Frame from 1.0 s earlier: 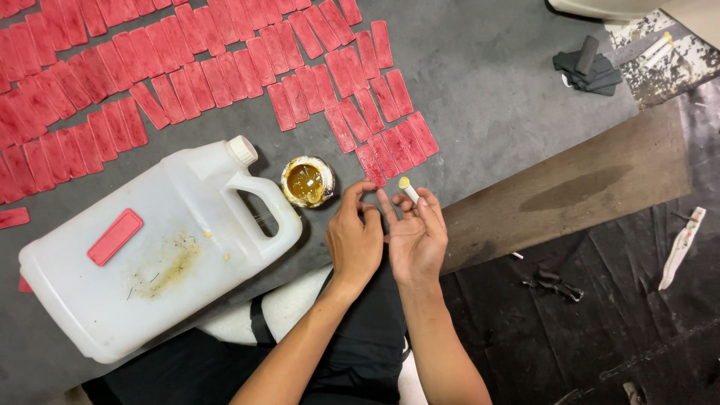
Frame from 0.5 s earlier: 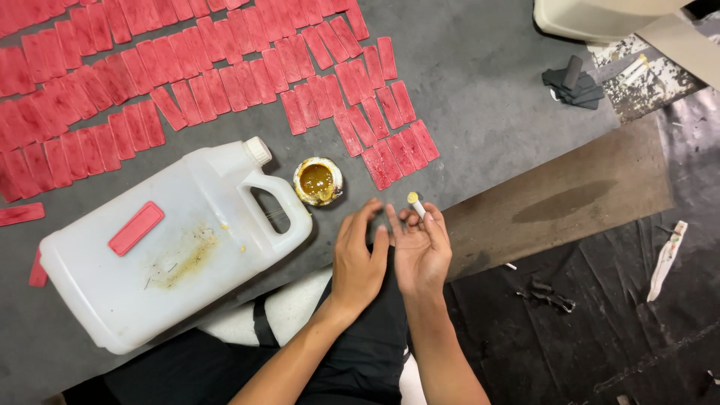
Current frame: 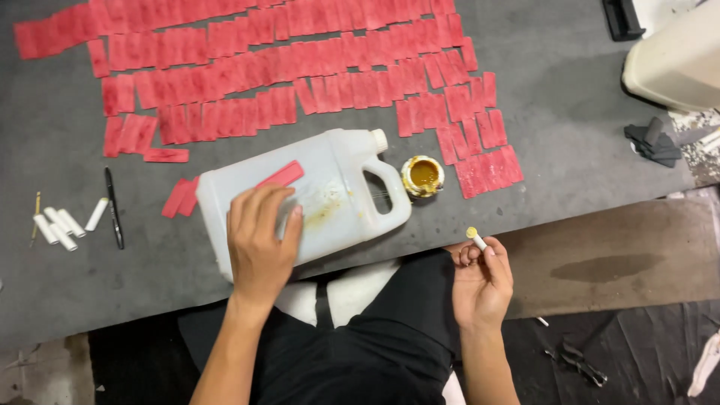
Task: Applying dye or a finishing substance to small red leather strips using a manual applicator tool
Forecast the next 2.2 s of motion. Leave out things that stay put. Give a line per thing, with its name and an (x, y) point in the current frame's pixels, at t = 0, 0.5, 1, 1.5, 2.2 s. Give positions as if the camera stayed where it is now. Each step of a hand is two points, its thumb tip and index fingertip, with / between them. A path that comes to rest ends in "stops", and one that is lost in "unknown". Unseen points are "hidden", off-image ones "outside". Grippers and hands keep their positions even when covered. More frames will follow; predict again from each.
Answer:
white applicator stick with yellow tip: (477, 239) (441, 252) (461, 223) (428, 170) (441, 199)
red leather strip: (280, 178) (287, 180) (318, 211) stops
left hand: (296, 205)/(292, 192) (270, 197)/(266, 185) (299, 222)/(296, 213) (296, 216)/(296, 209) (293, 219)/(295, 210)
right hand: (490, 250)/(488, 238) (454, 263)/(450, 251) (468, 232)/(474, 223) (429, 168)/(428, 163) (444, 196)/(441, 192)

